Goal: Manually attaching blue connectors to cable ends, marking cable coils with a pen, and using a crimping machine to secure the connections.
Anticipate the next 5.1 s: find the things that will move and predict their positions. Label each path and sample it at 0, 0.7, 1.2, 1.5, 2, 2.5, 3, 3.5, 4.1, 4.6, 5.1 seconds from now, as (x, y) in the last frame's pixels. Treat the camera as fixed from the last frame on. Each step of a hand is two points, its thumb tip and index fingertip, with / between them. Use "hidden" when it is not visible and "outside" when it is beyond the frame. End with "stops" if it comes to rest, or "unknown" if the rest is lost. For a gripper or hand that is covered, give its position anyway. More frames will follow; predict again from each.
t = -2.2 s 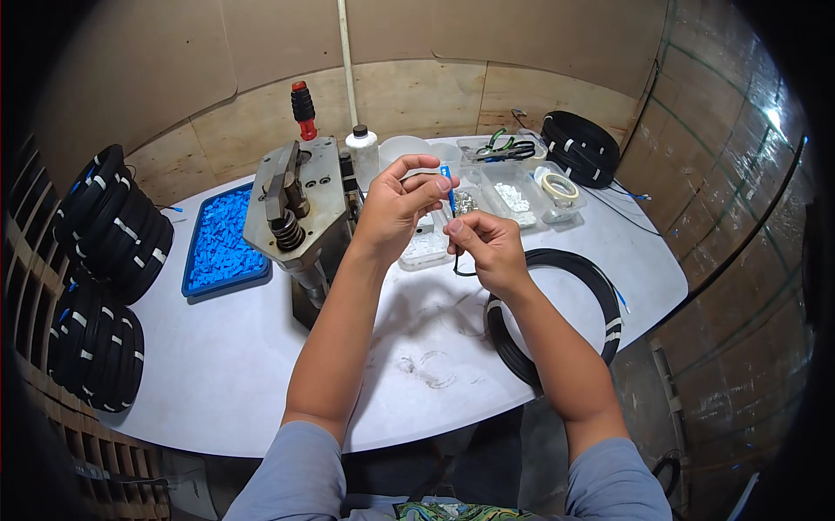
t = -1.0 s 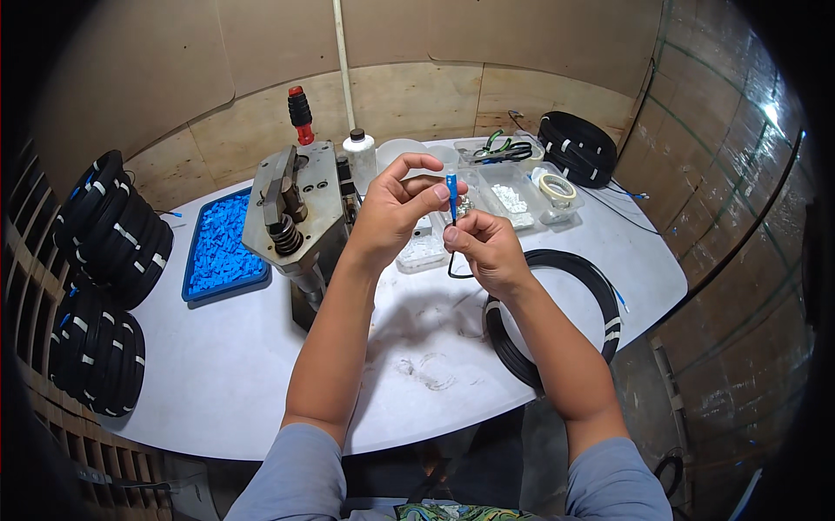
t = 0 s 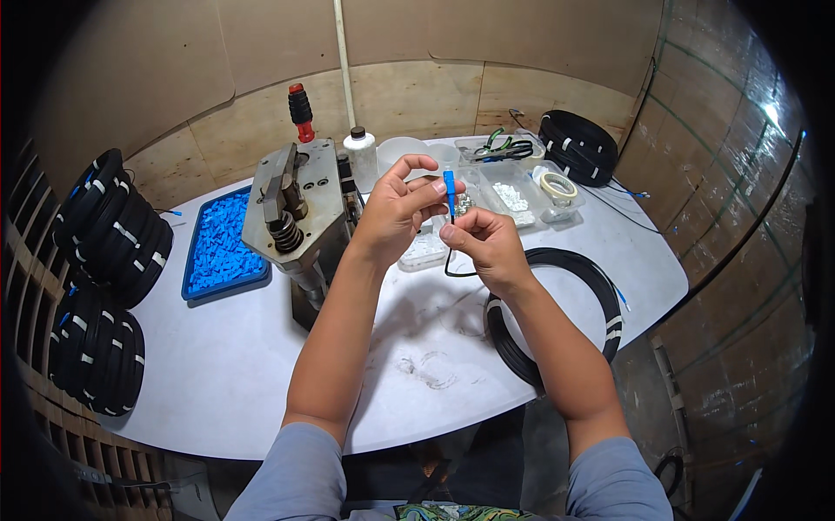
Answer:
black cable coil with blue connectors: (553, 317) (553, 317) (553, 317) (553, 316) (552, 316) (553, 316) (553, 317) (555, 322) (563, 326) (565, 323) (578, 325)

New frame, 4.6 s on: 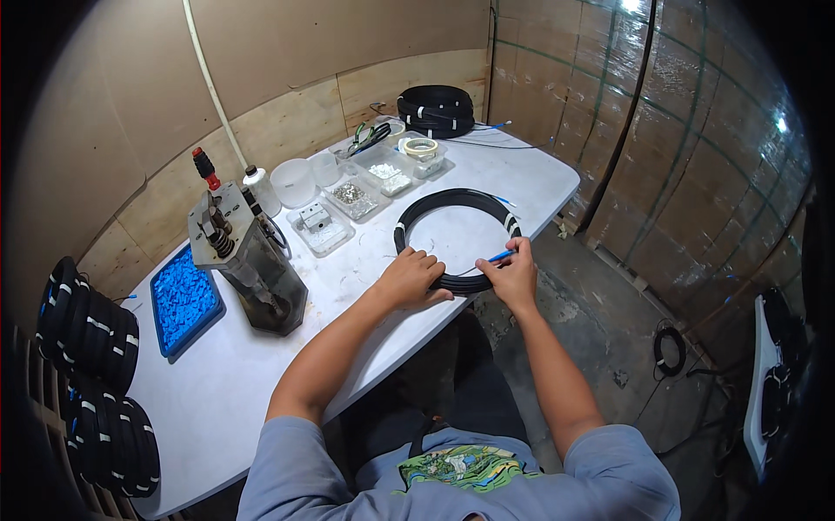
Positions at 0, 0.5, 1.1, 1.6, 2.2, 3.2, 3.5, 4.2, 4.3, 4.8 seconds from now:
black cable coil with blue connectors: (458, 241) (461, 233) (445, 222) (436, 224) (439, 222) (440, 219) (437, 212) (450, 195) (447, 195) (441, 218)
left hand: (450, 298)/(434, 277) (466, 276)/(446, 258) (415, 182)/(400, 159) (406, 179)/(406, 156) (427, 173)/(421, 152) (384, 194)/(379, 206) (379, 192)/(373, 196) (394, 201)/(389, 202) (380, 192)/(387, 203) (354, 174)/(375, 194)
right hand: (482, 260)/(506, 248) (472, 276)/(476, 256) (491, 208)/(499, 209) (483, 204)/(492, 177) (477, 196)/(490, 199) (500, 208)/(500, 219) (498, 199)/(498, 206) (511, 200)/(511, 217) (507, 201)/(507, 218) (504, 204)/(503, 221)

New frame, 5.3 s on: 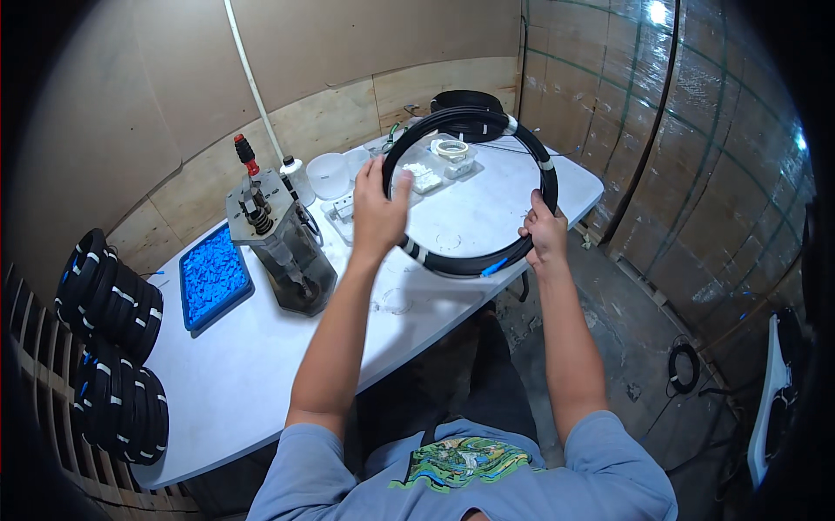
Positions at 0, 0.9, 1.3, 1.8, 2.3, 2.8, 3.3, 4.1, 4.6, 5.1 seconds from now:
black cable coil with blue connectors: (470, 191) (458, 180) (462, 189) (475, 200) (472, 205) (464, 208) (466, 195) (460, 192) (485, 163) (450, 189)
left hand: (406, 175)/(380, 158) (442, 179)/(436, 185) (412, 196)/(421, 186) (400, 177)/(397, 167) (405, 190)/(396, 161) (382, 172)/(384, 169) (402, 210)/(387, 200) (400, 214)/(395, 206) (499, 192)/(481, 174) (453, 160)/(442, 160)
right hand: (531, 190)/(532, 207) (510, 231)/(535, 240) (501, 230)/(506, 244) (518, 239)/(523, 251) (528, 234)/(535, 216) (521, 224)/(529, 213) (517, 224)/(529, 216) (520, 212)/(522, 202) (486, 202)/(509, 197) (445, 253)/(463, 199)

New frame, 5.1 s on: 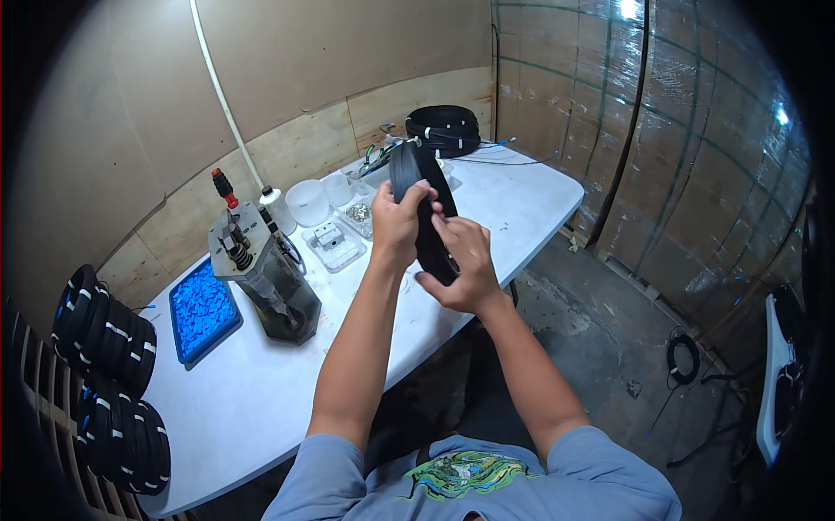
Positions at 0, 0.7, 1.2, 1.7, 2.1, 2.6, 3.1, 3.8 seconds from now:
black cable coil with blue connectors: (425, 211) (433, 225) (434, 269) (448, 276) (451, 269) (454, 262) (458, 265) (427, 272)
left hand: (426, 182)/(416, 182) (333, 226)/(370, 213) (386, 263)/(380, 267) (389, 272)/(378, 279) (389, 296)/(384, 289) (384, 293)/(381, 296) (360, 307)/(357, 310) (308, 330)/(306, 325)
right hand: (425, 274)/(439, 220) (500, 216)/(490, 203) (465, 230)/(471, 233) (465, 237)/(467, 229) (455, 226)/(461, 222) (388, 243)/(393, 243) (409, 299)/(384, 299) (343, 314)/(335, 309)

